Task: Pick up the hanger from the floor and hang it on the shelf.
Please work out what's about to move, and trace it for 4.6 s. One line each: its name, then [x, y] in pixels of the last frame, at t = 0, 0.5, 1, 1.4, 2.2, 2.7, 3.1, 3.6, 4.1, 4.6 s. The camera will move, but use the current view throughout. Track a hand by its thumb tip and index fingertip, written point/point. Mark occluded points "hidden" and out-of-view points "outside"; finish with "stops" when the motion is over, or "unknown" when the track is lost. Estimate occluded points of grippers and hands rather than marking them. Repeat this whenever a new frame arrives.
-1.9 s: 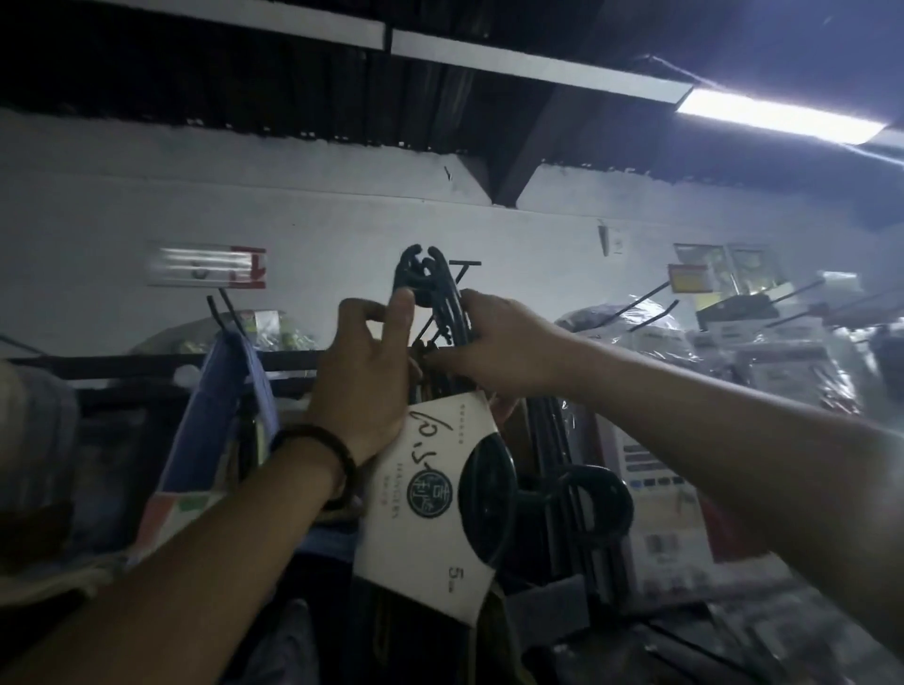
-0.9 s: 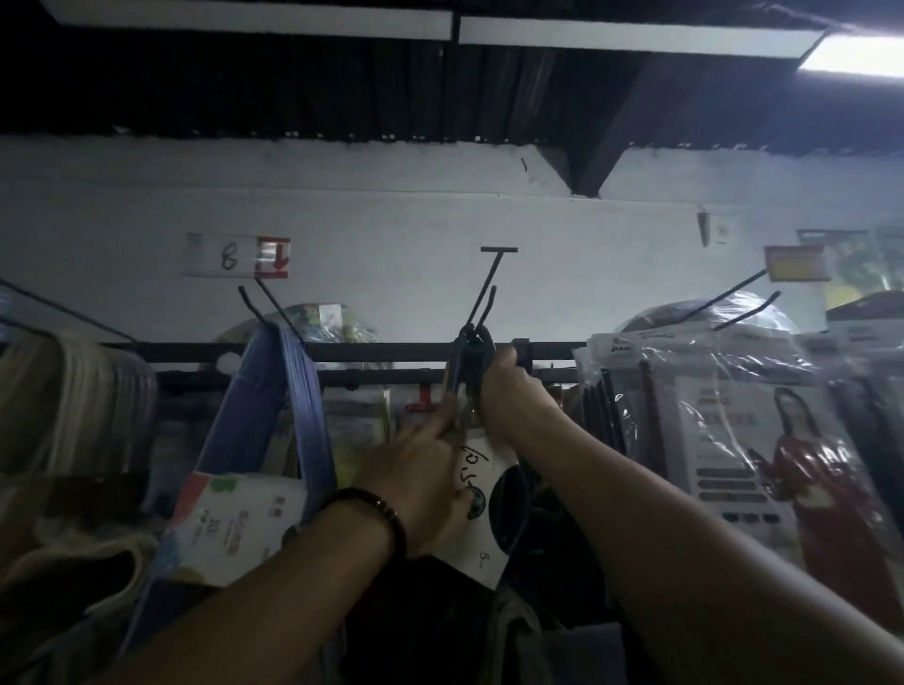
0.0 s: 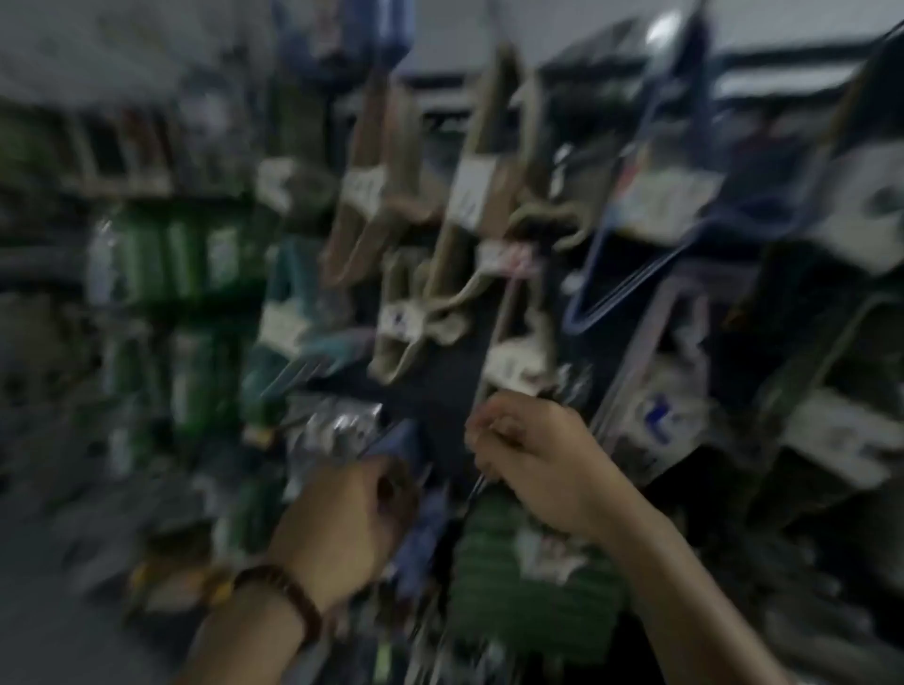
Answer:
pale hanger pack with brown and white label: hidden outside outside outside outside outside [40, 667] [111, 413] [272, 311] [452, 242]
left hand: [415, 498]/[402, 506] outside outside outside outside outside [24, 664]/[49, 683] [84, 407]/[111, 417] [244, 293]/[266, 304] [424, 212]/[442, 203]
right hand: [474, 434]/[471, 444] outside outside outside outside outside unknown

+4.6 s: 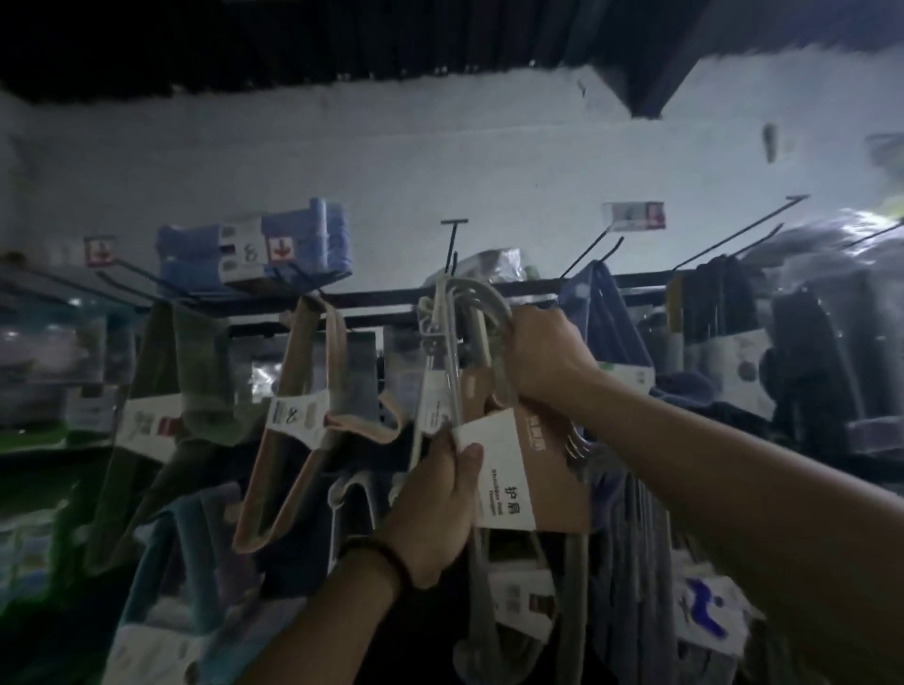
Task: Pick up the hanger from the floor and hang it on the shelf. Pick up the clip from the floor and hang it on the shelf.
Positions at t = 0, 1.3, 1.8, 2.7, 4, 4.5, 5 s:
pale hanger pack with brown and white label: [508, 469] [464, 407] [439, 421] hidden hidden hidden hidden
left hand: [477, 444]/[480, 427] [435, 405]/[438, 349] [388, 464]/[385, 447] unknown
right hand: [517, 341]/[514, 342] [483, 324]/[491, 324] [400, 397]/[425, 403] unknown

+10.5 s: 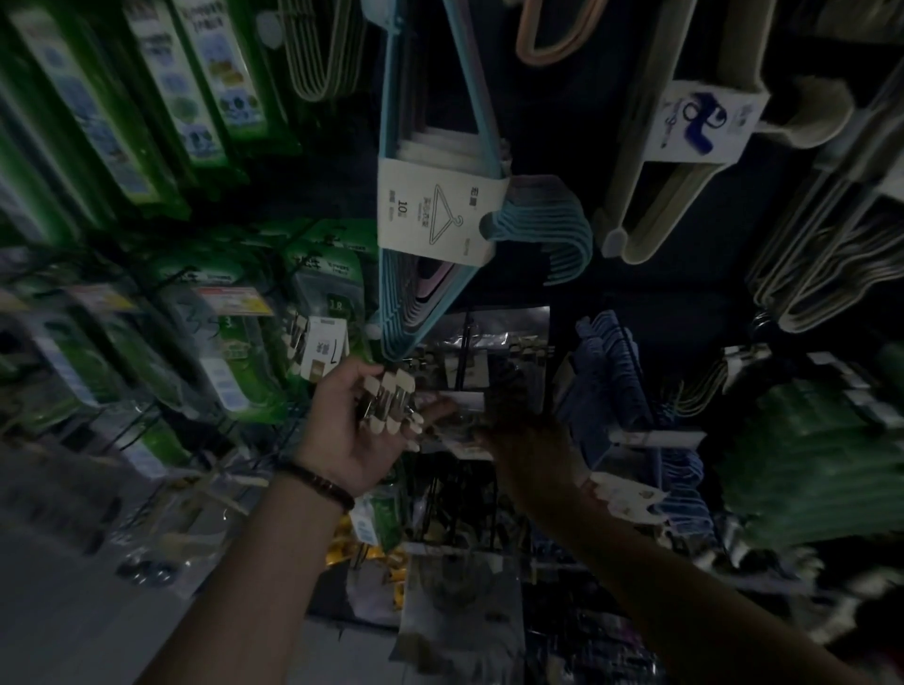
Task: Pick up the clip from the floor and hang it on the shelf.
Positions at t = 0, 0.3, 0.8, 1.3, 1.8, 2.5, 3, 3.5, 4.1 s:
metal clip hanger pack with white card: [473, 438] [466, 437] [485, 384] [475, 361] [471, 372] stops
metal clip hanger pack with white card: [332, 353] [328, 351] [333, 355] [347, 363] [391, 403] [431, 495] [467, 500] [481, 513] [459, 430]
left hand: [391, 368]/[414, 360] [391, 358]/[391, 368] [397, 366]/[409, 362] [406, 403]/[426, 396] [404, 446]/[390, 466] [434, 531]/[435, 489] [413, 435]/[425, 416] [435, 395]/[431, 393] [434, 384]/[431, 388]
right hand: [485, 440]/[484, 421] [497, 437]/[461, 424] [495, 408]/[488, 389] [496, 368]/[505, 337] [499, 384]/[504, 384] [436, 504]/[434, 470] [471, 494]/[487, 459] [483, 501]/[493, 468] [473, 436]/[484, 424]

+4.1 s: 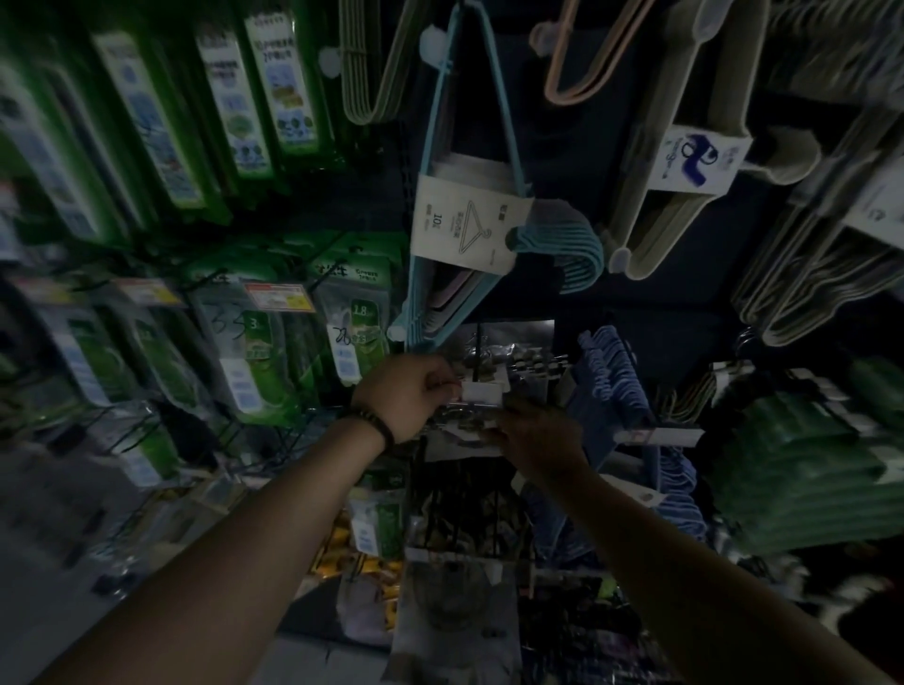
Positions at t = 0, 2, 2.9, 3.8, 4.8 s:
metal clip hanger pack with white card: [473, 431] [483, 387] hidden hidden hidden
left hand: [457, 382]/[454, 386] [457, 408]/[454, 403] outside outside outside
right hand: [487, 436]/[496, 426] [509, 403]/[513, 388] outside outside outside

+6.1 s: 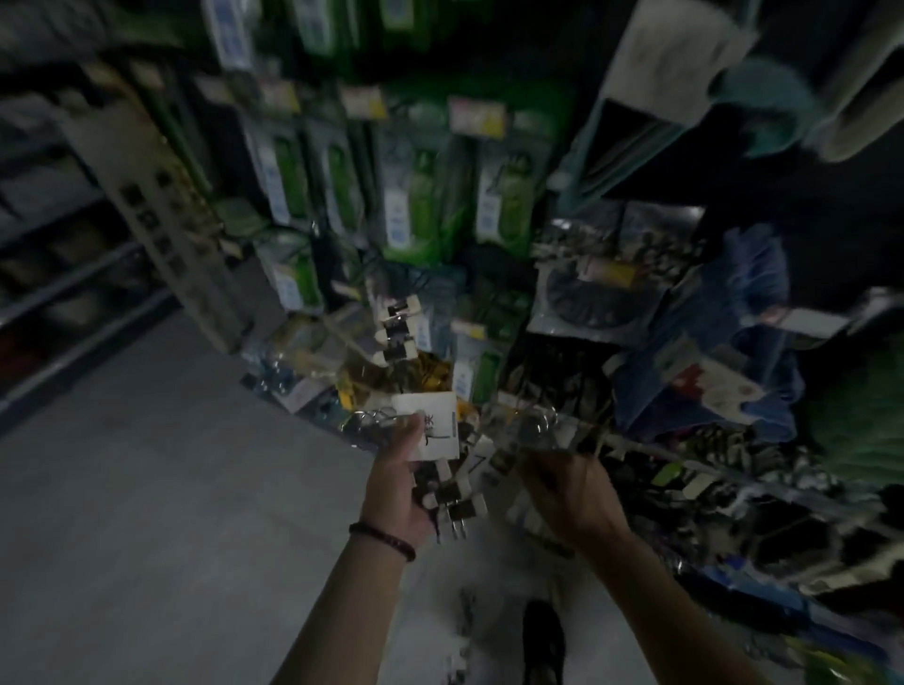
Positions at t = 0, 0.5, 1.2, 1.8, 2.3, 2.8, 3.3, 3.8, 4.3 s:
metal clip hanger pack with white card: [489, 463] [598, 349] [612, 333] [622, 284] [634, 253] [619, 232] stops
metal clip hanger pack with white card: [425, 425] [496, 295] [570, 240] [554, 206] [565, 226] [568, 263] [584, 326] [595, 346] [594, 346]
left hand: [423, 421]/[452, 416] [502, 286]/[506, 285] [576, 227]/[595, 233] [556, 195]/[578, 209] [567, 210]/[588, 221] [572, 254]/[578, 258] [611, 277]/[575, 310] [585, 257]/[566, 304] [594, 278]/[596, 248]
right hand: [519, 461]/[530, 490] [623, 343]/[617, 341] [620, 333]/[619, 329] [622, 280]/[630, 275] [631, 265]/[627, 273] [722, 221]/[720, 213] [621, 309]/[625, 291] [617, 338]/[619, 330] [623, 343]/[611, 330]

